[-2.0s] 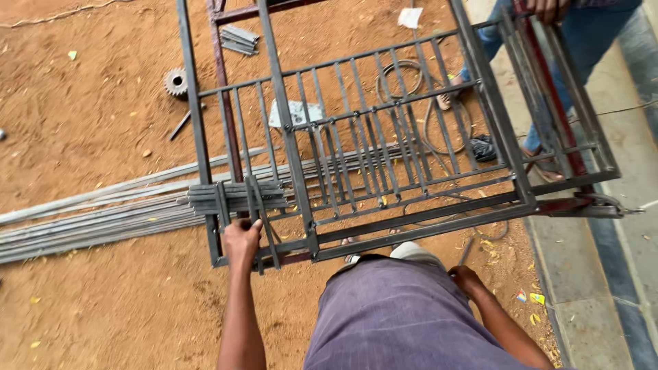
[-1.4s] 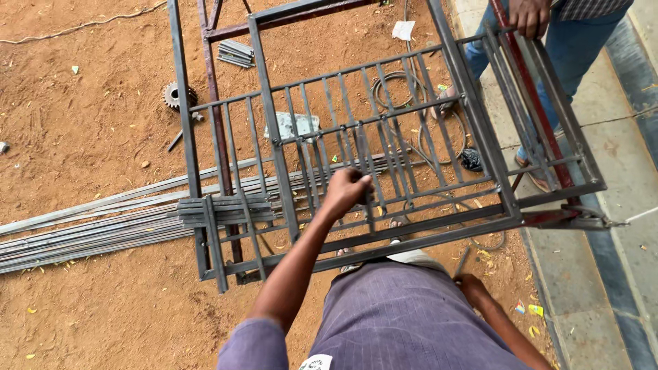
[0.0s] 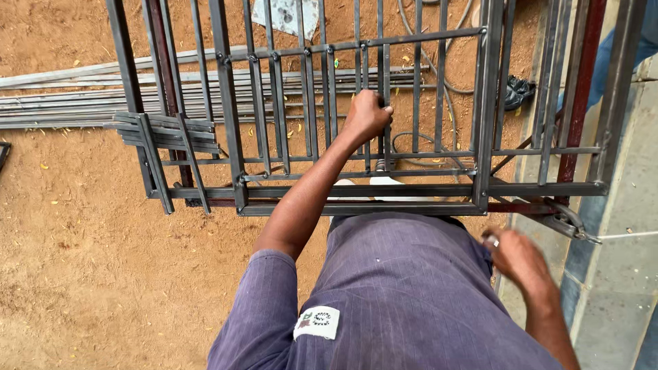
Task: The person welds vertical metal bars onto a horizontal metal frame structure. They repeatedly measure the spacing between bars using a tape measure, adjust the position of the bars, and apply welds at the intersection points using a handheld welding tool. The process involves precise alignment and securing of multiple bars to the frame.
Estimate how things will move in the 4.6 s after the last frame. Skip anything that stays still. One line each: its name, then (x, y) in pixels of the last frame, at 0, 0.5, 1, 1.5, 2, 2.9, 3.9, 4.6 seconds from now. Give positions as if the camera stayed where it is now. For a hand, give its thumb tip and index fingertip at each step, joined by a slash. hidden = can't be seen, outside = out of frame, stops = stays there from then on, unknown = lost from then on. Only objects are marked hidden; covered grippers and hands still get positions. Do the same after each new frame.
white and green tape measure: (492, 242) (534, 229) (518, 163) (507, 118) (494, 54) (487, 57) stops
right hand: (485, 244)/(486, 241) (565, 228)/(527, 207) (606, 201)/(569, 247) (498, 151)/(479, 139) (475, 71)/(475, 63) (469, 72)/(469, 68) stops

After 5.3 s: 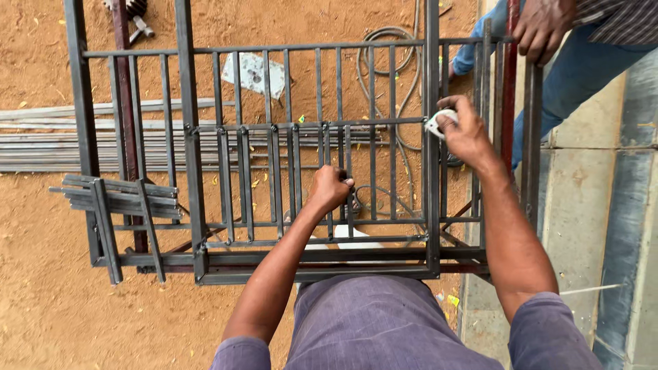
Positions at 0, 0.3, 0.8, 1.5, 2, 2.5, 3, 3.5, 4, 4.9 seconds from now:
short square metal bar: (349, 182) (348, 183) (348, 181) (347, 179) (348, 179) (355, 175) (353, 178) (342, 173) (357, 160) (367, 171)
white and green tape measure: (442, 123) (435, 118) (455, 115) stops
left hand: (353, 182)/(350, 178) (353, 184)/(350, 181) (350, 182)/(347, 178) (350, 182)/(346, 179) (349, 183)/(347, 179) (359, 178)/(353, 178) (361, 181)/(355, 181) (344, 167)/(343, 169) (362, 161)/(359, 168) (369, 168)/(368, 172)
right hand: (443, 121)/(442, 109) (436, 114)/(440, 104) (357, 124)/(354, 107) (344, 127)/(346, 113) (344, 121)/(346, 114) (346, 120)/(351, 104) (348, 122)/(348, 113) (423, 228)/(426, 218) (474, 258)/(485, 254) (509, 244)/(503, 255)

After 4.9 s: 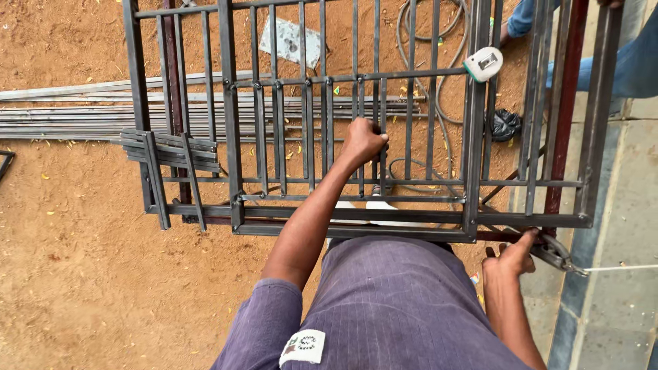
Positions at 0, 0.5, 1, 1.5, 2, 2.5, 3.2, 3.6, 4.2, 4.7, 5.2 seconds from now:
welding electrode holder with rod: (550, 252) (548, 253) (594, 218) (431, 162) (433, 155) (424, 152) (420, 162) (419, 163) (417, 159) (432, 165) (511, 187)
right hand: (535, 226)/(527, 239) (537, 226)/(551, 245) (546, 220)/(622, 218) (408, 190)/(457, 139) (416, 188)/(467, 136) (412, 189)/(458, 135) (407, 193)/(450, 138) (407, 195)/(447, 141) (406, 194)/(448, 138) (414, 191)/(462, 140) (479, 201)/(535, 178)

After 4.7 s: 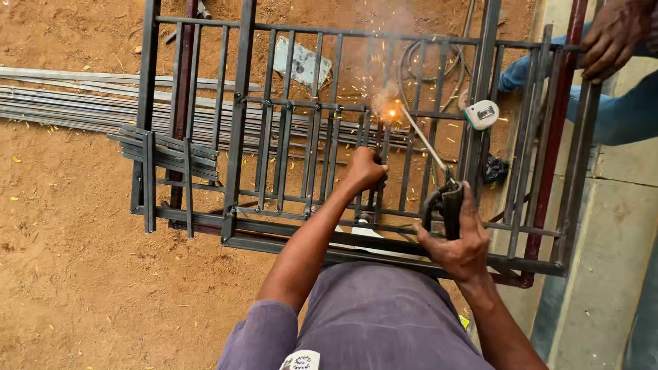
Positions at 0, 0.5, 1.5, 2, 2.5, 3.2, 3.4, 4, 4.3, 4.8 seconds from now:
short square metal bar: (382, 170) (383, 170) (393, 165) (373, 158) (375, 165) (373, 163) (374, 163) (392, 157) stops
white and green tape measure: (481, 114) (481, 114) (481, 114) (481, 114) (481, 114) (473, 126) (506, 189) (435, 237) (403, 253) (459, 218)
welding electrode holder with rod: (448, 209) (515, 231) (547, 289) (535, 265) (528, 284) stops
left hand: (387, 167)/(384, 173) (385, 167)/(382, 171) (396, 162)/(392, 165) (377, 156)/(376, 157) (380, 164)/(376, 166) (377, 165)/(372, 163) (381, 163)/(372, 162) (408, 216)/(407, 212) (388, 231)/(387, 220) (361, 169)/(349, 151)
right hand: (415, 224)/(466, 180) (477, 239)/(531, 221) (527, 273)/(564, 292) (517, 248)/(538, 266) (471, 237)/(514, 225) (467, 133)/(485, 108) (495, 187)/(504, 168) (416, 230)/(427, 217) (391, 248)/(396, 227) (445, 214)/(446, 206)

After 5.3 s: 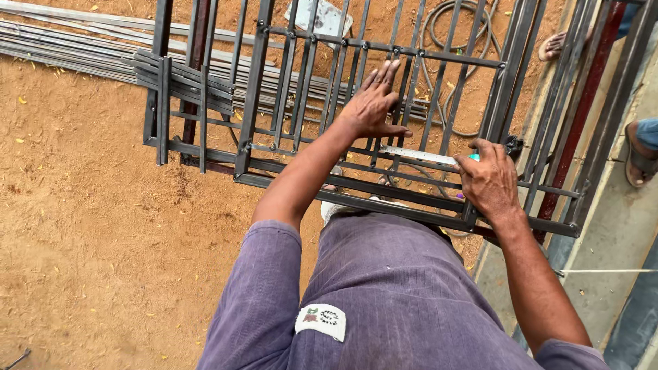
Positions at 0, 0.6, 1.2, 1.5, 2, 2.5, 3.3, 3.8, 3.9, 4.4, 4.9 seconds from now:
short square metal bar: (406, 115) (411, 112) (412, 111) (410, 109) (408, 114) (408, 111) (408, 107) (406, 100) stops
white and green tape measure: (474, 161) (475, 148) (478, 148) (475, 148) (473, 152) (474, 145) (471, 126) (465, 114) (465, 113) (468, 110) (468, 109)
left hand: (410, 133)/(386, 106) (413, 124)/(396, 105) (418, 124)/(385, 59) (412, 123)/(389, 58) (407, 124)/(386, 63) (409, 123)/(387, 61) (410, 117)/(383, 59) (408, 110)/(383, 53) stops
right hand: (457, 168)/(456, 161) (460, 168)/(458, 160) (462, 169)/(461, 162) (458, 171)/(457, 161) (459, 173)/(456, 163) (457, 172)/(456, 162) (457, 166)/(456, 156) (457, 158)/(458, 150) stops

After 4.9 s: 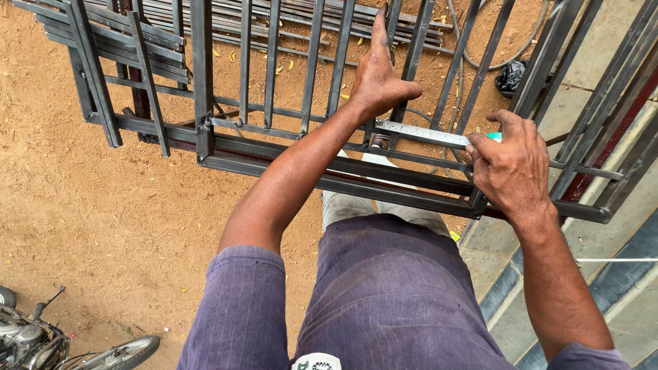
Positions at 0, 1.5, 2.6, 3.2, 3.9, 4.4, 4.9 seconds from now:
short square metal bar: (409, 74) (372, 76) (395, 83) (393, 80) (391, 69) stops
white and green tape measure: (493, 140) (612, 145) (613, 189) stops
welding electrode holder with rod: (559, 266) (559, 266) (559, 266) (550, 226) (425, 313) (414, 307) (410, 306)
left hand: (411, 85)/(374, 9) (375, 90)/(333, 19) (396, 98)/(357, 23) (391, 97)/(349, 31) (392, 82)/(345, 13) (392, 84)/(345, 11) (390, 88)/(345, 15)
right hand: (469, 151)/(470, 140) (569, 122)/(581, 110) (533, 218)/(539, 221) (545, 214)/(551, 213) (389, 292)/(454, 288) (384, 290)/(435, 272) (382, 292)/(437, 267)

